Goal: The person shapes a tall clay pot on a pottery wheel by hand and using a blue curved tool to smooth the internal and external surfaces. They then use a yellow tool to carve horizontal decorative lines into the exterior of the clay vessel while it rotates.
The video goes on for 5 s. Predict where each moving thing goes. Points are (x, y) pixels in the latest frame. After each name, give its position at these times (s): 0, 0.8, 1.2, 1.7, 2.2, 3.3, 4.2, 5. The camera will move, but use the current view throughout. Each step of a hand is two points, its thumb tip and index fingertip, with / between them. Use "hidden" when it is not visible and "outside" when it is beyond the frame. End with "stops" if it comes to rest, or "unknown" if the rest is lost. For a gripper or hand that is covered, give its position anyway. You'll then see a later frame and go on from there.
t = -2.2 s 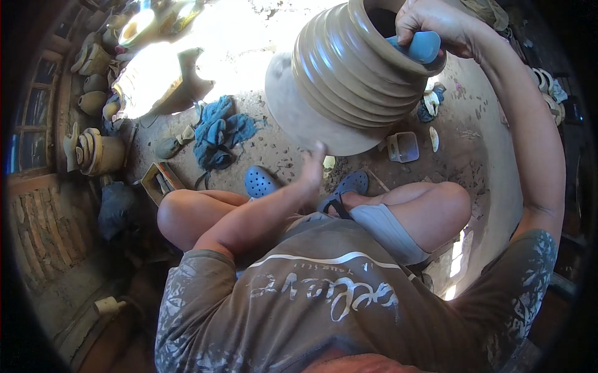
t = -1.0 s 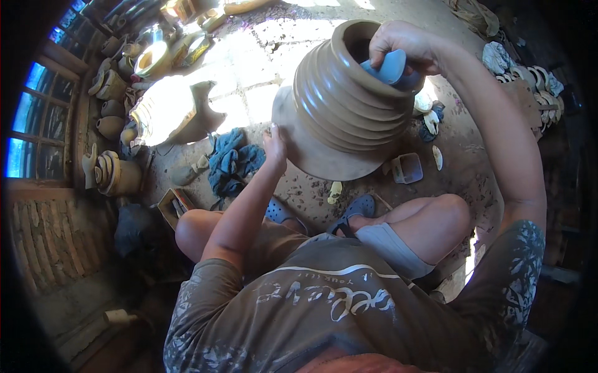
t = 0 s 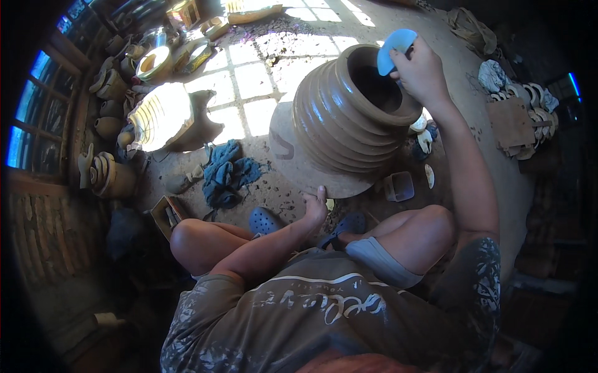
ribbed clay pot: (355, 108) (354, 109) (352, 112) (347, 110) (348, 110) (345, 111) (345, 120) (355, 108)
round pottery wheel: (327, 145) (328, 148) (329, 149) (324, 147) (324, 147) (322, 146) (328, 168) (331, 147)
blue curved rib tool: (394, 49) (364, 54) (359, 57) (354, 60) (362, 69) (373, 75) (390, 102) hidden
left hand: (321, 187)/(312, 192) (315, 184)/(314, 187) (285, 165)/(291, 171) (257, 144)/(267, 148) (271, 146)/(280, 151) (262, 131)/(275, 140) (310, 185)/(284, 154) (274, 172)/(281, 148)
right hand: (391, 52)/(396, 47) (370, 58)/(375, 44) (363, 63)/(368, 46) (357, 68)/(360, 54) (367, 82)/(358, 62) (373, 88)/(358, 66) (385, 102)/(370, 94) (387, 253)/(388, 248)

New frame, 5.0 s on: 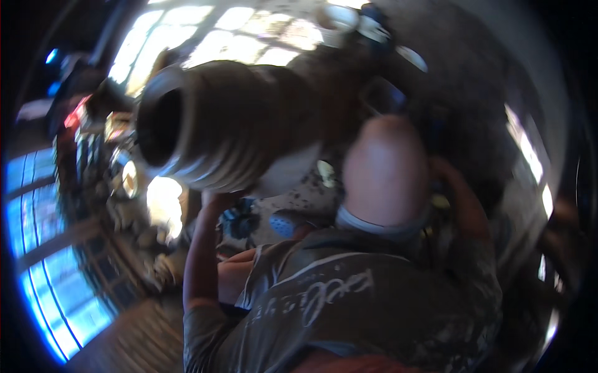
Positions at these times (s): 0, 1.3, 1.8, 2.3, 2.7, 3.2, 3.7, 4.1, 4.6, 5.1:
ribbed clay pot: (215, 123) (215, 123) (215, 123) (215, 123) (215, 123) (215, 123) (215, 123) (215, 123) (221, 111) (234, 100)
round pottery wheel: (285, 135) (285, 135) (285, 135) (285, 135) (285, 135) (285, 135) (285, 135) (285, 135) (272, 129) (278, 123)
small muddy sponge: hidden (420, 119) (496, 222) (472, 230) (520, 197) hidden hidden hidden hidden (401, 24)
left hand: (247, 192)/(237, 170) (288, 206)/(259, 179) (273, 208)/(251, 173) (256, 203)/(244, 182) (430, 278)/(442, 262) (465, 300)/(465, 287) (305, 212)/(287, 205) (283, 184)/(281, 170) (272, 173)/(254, 159) (261, 167)/(271, 168)
right hand: (424, 174)/(423, 166) (420, 124)/(419, 116) (495, 228)/(495, 223) (470, 236)/(470, 235) (520, 194)/(524, 201) (513, 113)/(514, 106) (501, 173)/(504, 177) (487, 175)/(490, 178) (490, 177)/(492, 178) (400, 25)/(396, 16)

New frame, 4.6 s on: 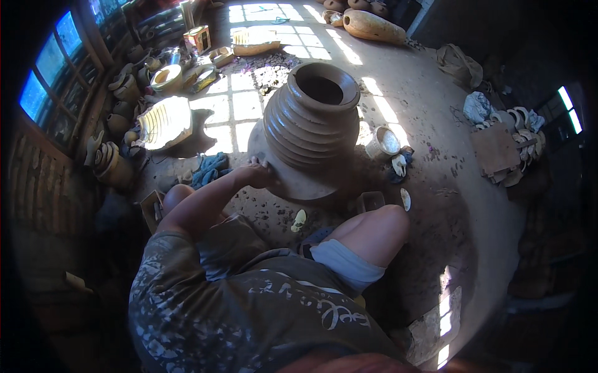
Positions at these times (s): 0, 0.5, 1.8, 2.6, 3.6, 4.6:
ribbed clay pot: (311, 116) (321, 120) (316, 126) (313, 127) (303, 127) (303, 121)
round pottery wheel: (301, 160) (305, 162) (303, 166) (296, 165) (288, 169) (286, 172)
small muddy sponge: hidden (433, 157) (317, 99) (313, 102) (304, 100) (369, 74)
left hand: (275, 184)/(268, 166) (270, 174)/(268, 184) (273, 187)/(278, 196) (240, 150)/(253, 158) (246, 161)/(245, 167) (249, 183)/(256, 150)
right hand: (411, 303)/(412, 306) (433, 156)/(434, 153) (320, 105)/(315, 100) (320, 108)/(312, 103) (314, 107)/(304, 101) (377, 85)/(367, 80)

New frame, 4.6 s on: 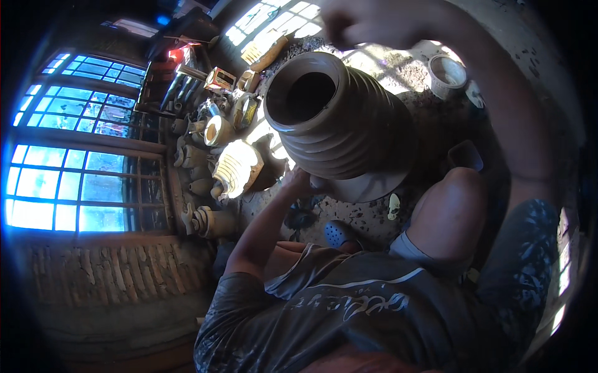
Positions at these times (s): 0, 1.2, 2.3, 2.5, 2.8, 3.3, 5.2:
round pottery wheel: (360, 163) (366, 145) stops
left hand: (325, 194)/(318, 159) (332, 203)/(322, 176) (261, 212)/(286, 189) (249, 207)/(277, 185) (264, 207)/(288, 191) (226, 212)/(242, 182) (368, 218)/(360, 192)
right hand: (353, 42)/(340, 43) (477, 250)/(483, 246) (267, 206)/(272, 190) (267, 212)/(273, 199) (268, 206)/(275, 199) (296, 201)/(312, 194) (446, 299)/(449, 293)

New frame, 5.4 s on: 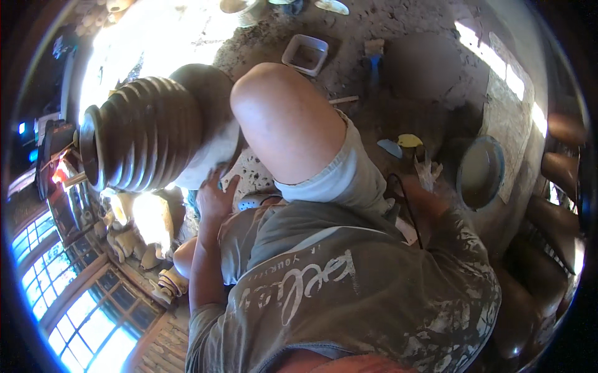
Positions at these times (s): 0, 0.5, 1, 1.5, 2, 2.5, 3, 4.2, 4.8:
yellow carving tool: hidden hidden hidden hidden hidden (405, 13) (212, 192) (204, 198) (213, 171)
teal cloth rag: (208, 206) (208, 206) (208, 206) (208, 206) (209, 208) (211, 192) (198, 209) (175, 235) (187, 213)
left hand: (238, 178)/(218, 166) (238, 186)/(223, 171) (255, 184)/(236, 169) (242, 184)/(228, 174) (190, 198)/(194, 204) (226, 210)/(213, 209) (176, 224)/(179, 223) (188, 213)/(184, 206) (205, 180)/(205, 184)
right hand: (400, 189)/(401, 183) (404, 180)/(405, 175) (406, 176)/(407, 172) (417, 184)/(418, 180) (413, 178)/(414, 175) (410, 22)/(410, 21) (210, 198)/(210, 197) (205, 207)/(207, 206) (222, 162)/(226, 164)

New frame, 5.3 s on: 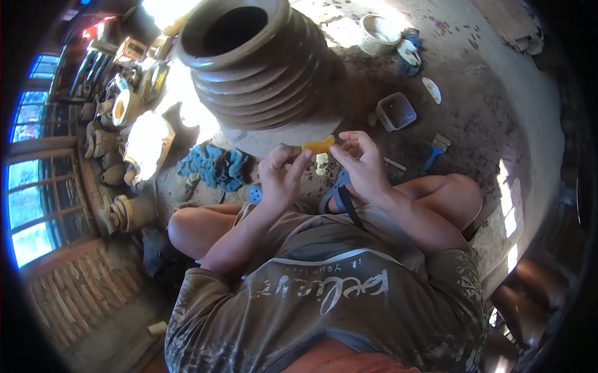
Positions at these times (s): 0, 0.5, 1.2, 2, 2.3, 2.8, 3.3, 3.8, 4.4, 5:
ribbed clay pot: (252, 62) (252, 62) (252, 62) (252, 62) (252, 62) (245, 60) (244, 58) (238, 61) (246, 59) (245, 59)
yellow carving tool: (319, 145) (340, 157) (399, 103) (401, 95) (401, 92) (347, 74) (338, 67) (331, 67) (336, 89) (328, 96)
left hand: (313, 158)/(311, 158) (330, 172)/(329, 166) (263, 174)/(250, 133) (265, 170)/(249, 141) (277, 175)/(260, 141) (216, 118)/(212, 119) (230, 130)/(240, 134) (222, 129)/(235, 129) (221, 136)/(238, 131) (238, 139)/(255, 136)
right hand: (332, 153)/(334, 145) (349, 156)/(343, 154) (399, 101)/(403, 102) (392, 117)/(393, 119) (401, 92)/(402, 92) (346, 79)/(345, 71) (335, 73)/(331, 64) (333, 75)/(327, 60) (333, 95)/(329, 78) (326, 101)/(325, 84)

